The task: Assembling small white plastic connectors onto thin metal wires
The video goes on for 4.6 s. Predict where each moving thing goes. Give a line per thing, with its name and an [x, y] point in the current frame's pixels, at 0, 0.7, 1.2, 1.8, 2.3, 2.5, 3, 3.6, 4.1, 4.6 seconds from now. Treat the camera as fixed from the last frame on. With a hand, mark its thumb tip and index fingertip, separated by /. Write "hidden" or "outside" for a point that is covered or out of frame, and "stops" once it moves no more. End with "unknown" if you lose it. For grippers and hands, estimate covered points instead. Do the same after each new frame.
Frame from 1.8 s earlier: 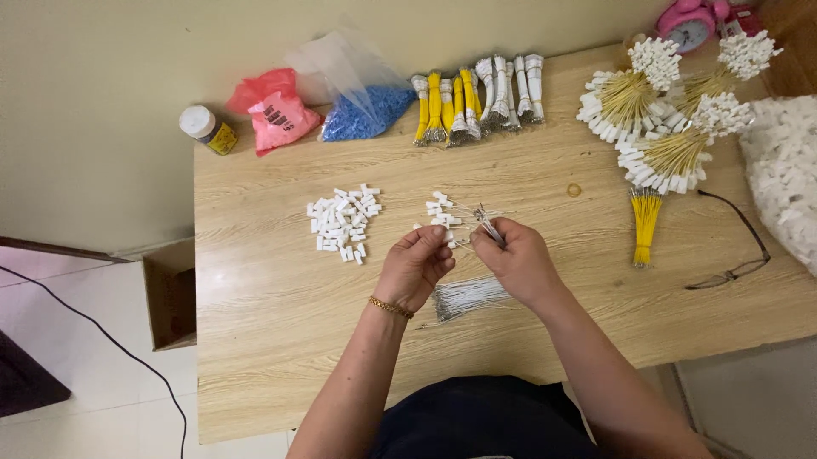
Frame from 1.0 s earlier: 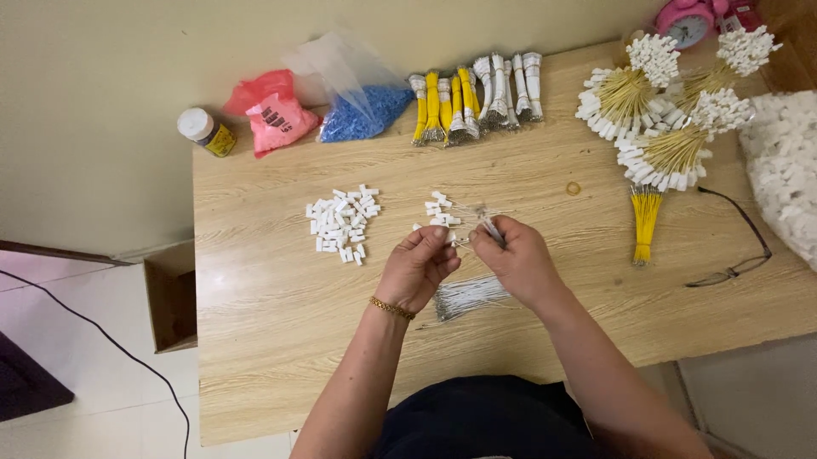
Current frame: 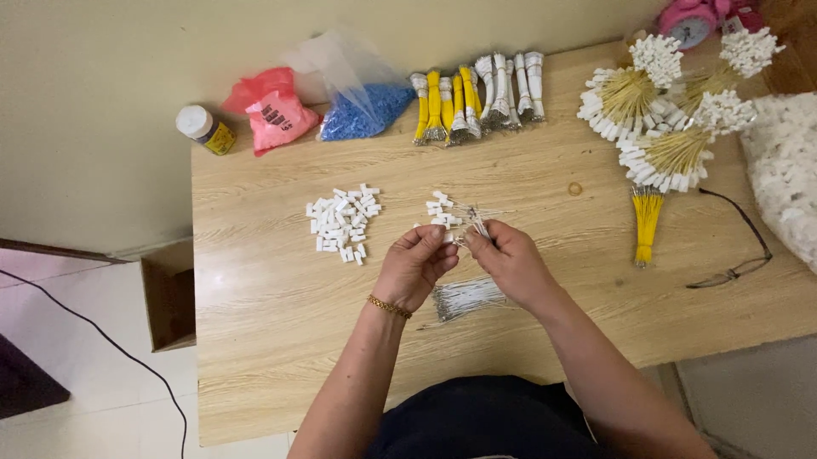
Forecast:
bunch of thin white wires with metal tips: [480, 227] [488, 226] [487, 231] [486, 233] [477, 234] [476, 234] [505, 197] [486, 223] [494, 240] [490, 236]
small white plastic connector: [448, 236] [443, 232] [447, 236] [452, 239] [452, 235] [453, 234] [444, 216] hidden hidden hidden
left hand: [439, 232]/[441, 233] [434, 227]/[436, 228] [436, 228]/[441, 230] [443, 231]/[444, 234] [445, 230]/[444, 234] [448, 229]/[445, 233] [448, 219]/[442, 211] [459, 226]/[460, 229] [369, 254]/[353, 250] [367, 256]/[354, 243]
right hand: [469, 232]/[473, 250] [475, 234]/[478, 233] [471, 237]/[478, 238] [470, 242]/[477, 236] [466, 240]/[469, 236] [462, 242]/[466, 236] [501, 202]/[499, 202] [474, 233]/[472, 229] [483, 248]/[483, 245] [474, 247]/[477, 245]

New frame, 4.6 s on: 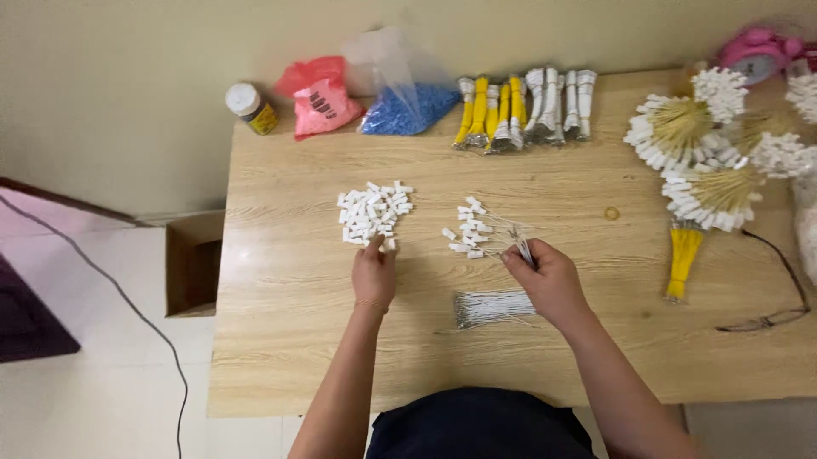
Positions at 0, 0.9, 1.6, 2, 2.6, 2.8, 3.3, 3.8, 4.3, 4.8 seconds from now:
bunch of thin white wires with metal tips: [525, 251] [532, 249] [520, 238] [518, 230] [519, 234] [518, 233] [501, 232] [504, 223] [508, 236] [522, 238]
small white plastic connector: hidden hidden hidden hidden hidden hidden hidden [454, 232] [482, 230] [489, 232]
left hand: [392, 253]/[381, 238] [485, 239]/[485, 227] [485, 233]/[483, 224] [483, 229]/[479, 220] [485, 233]/[482, 227] [493, 232]/[488, 226] [399, 245]/[388, 235] [453, 235]/[456, 224] [483, 234]/[483, 237] [482, 233]/[483, 226]
right hand: [507, 260]/[509, 258] [516, 256]/[523, 252] [514, 246]/[516, 244] [512, 240]/[513, 237] [511, 239]/[510, 245] [512, 239]/[515, 246] [500, 239]/[497, 234] [498, 229]/[493, 226] [505, 246]/[501, 245] [510, 242]/[510, 241]

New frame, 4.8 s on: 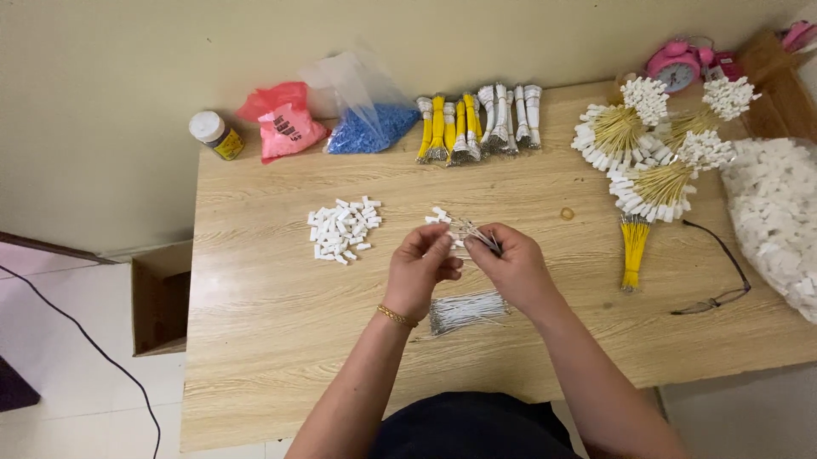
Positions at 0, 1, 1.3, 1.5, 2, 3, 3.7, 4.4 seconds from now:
bunch of thin white wires with metal tips: [483, 238] [477, 244] [471, 243] [471, 241] [457, 242] [461, 233] [475, 238] [479, 234]
right hand: [472, 243]/[472, 242] [464, 249]/[471, 250] [461, 250]/[466, 246] [462, 250]/[466, 247] [454, 252]/[458, 248] [464, 238]/[458, 237] [462, 247]/[463, 238] [469, 239]/[471, 240]

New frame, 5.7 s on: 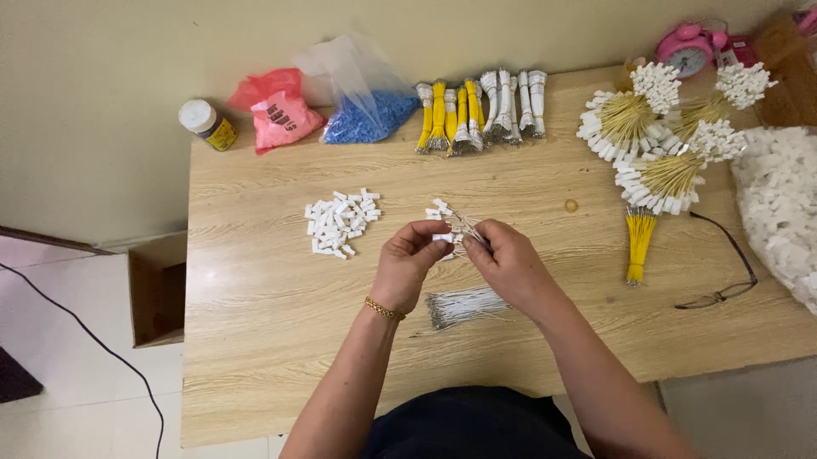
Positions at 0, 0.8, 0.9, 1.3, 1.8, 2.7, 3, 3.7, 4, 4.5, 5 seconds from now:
bunch of thin white wires with metal tips: [475, 233] [458, 237] [458, 237] [463, 220] [462, 223] [479, 228] [475, 228] [472, 231] [469, 234] [471, 230] [455, 234]
small white plastic connector: hidden hidden hidden hidden [428, 224] [444, 231] [436, 232] [434, 232] [436, 234] [437, 235] [442, 237]
left hand: [446, 243]/[444, 224] [442, 250]/[436, 226] [425, 250]/[421, 229] [349, 260]/[354, 257] [423, 228]/[425, 219] [440, 237]/[444, 220] [440, 238]/[438, 219] [436, 238]/[434, 219] [439, 239]/[436, 223] [437, 240]/[436, 224] [440, 239]/[437, 230]
right hand: [467, 243]/[471, 243] [455, 248]/[458, 251] [457, 245]/[458, 248] [466, 224]/[462, 228] [458, 229]/[450, 226] [469, 233]/[465, 231] [464, 235]/[465, 236] [462, 235]/[464, 235] [455, 239]/[460, 240] [463, 236]/[464, 240] [451, 239]/[453, 238]

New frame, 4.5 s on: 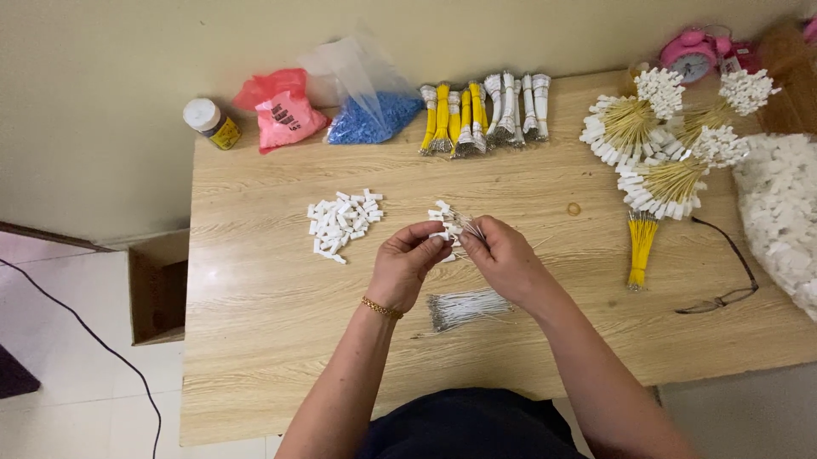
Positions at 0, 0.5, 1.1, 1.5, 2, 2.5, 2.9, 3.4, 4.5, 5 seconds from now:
bunch of thin white wires with metal tips: [475, 231] [459, 235] [458, 222] [452, 228] [462, 237] [475, 238] [478, 237] [476, 235] [461, 222] [456, 228]
small white plastic connector: hidden hidden hidden [381, 241] [443, 235] [448, 235] [443, 231] [448, 236] hidden hidden
left hand: [441, 240]/[440, 225] [443, 240]/[441, 231] [347, 255]/[328, 253] [386, 251]/[384, 239] [435, 238]/[440, 236] [446, 241]/[450, 240] [432, 233]/[435, 223] [439, 237]/[439, 228] [362, 259]/[358, 250] [408, 242]/[406, 226]
right hand: [467, 237]/[468, 241] [455, 240]/[457, 239] [461, 228]/[461, 225] [450, 233]/[446, 231] [455, 243]/[448, 237] [460, 241]/[460, 233] [463, 241]/[465, 240] [462, 237]/[463, 238] [463, 226]/[461, 229] [450, 232]/[448, 234]

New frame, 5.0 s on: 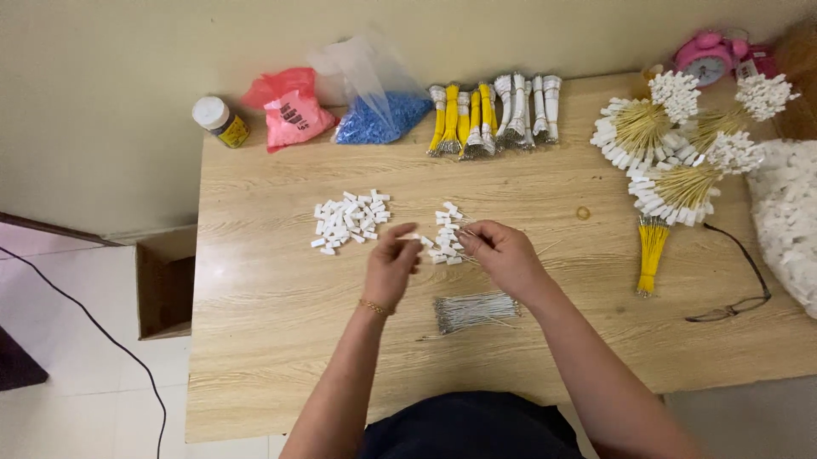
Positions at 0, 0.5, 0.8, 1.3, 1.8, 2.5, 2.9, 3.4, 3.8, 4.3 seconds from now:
bunch of thin white wires with metal tips: [467, 232] [482, 244] [486, 245] [483, 245] [486, 245] [476, 240] [473, 229] [480, 228] [484, 247] [493, 255]
small white plastic connector: [414, 237] [461, 244] [461, 242] [447, 236] [454, 237] [455, 239] hidden hidden hidden hidden
small white plastic connector: hidden hidden hidden hidden hidden hidden hidden hidden [431, 242] [455, 243]
left hand: [418, 244]/[416, 228] [454, 241]/[458, 239] [457, 242]/[459, 241] [437, 229]/[444, 222] [440, 231]/[447, 224] [442, 234]/[446, 231] [371, 247]/[370, 238] [380, 246]/[379, 244] [438, 254]/[429, 235] [447, 246]/[451, 233]
right hand: [461, 236]/[459, 237] [472, 248]/[469, 242] [469, 253]/[471, 242] [470, 250]/[470, 245] [471, 245]/[476, 243] [468, 245]/[468, 246] [473, 233]/[470, 231] [480, 232]/[480, 228] [473, 252]/[474, 247] [476, 258]/[478, 253]

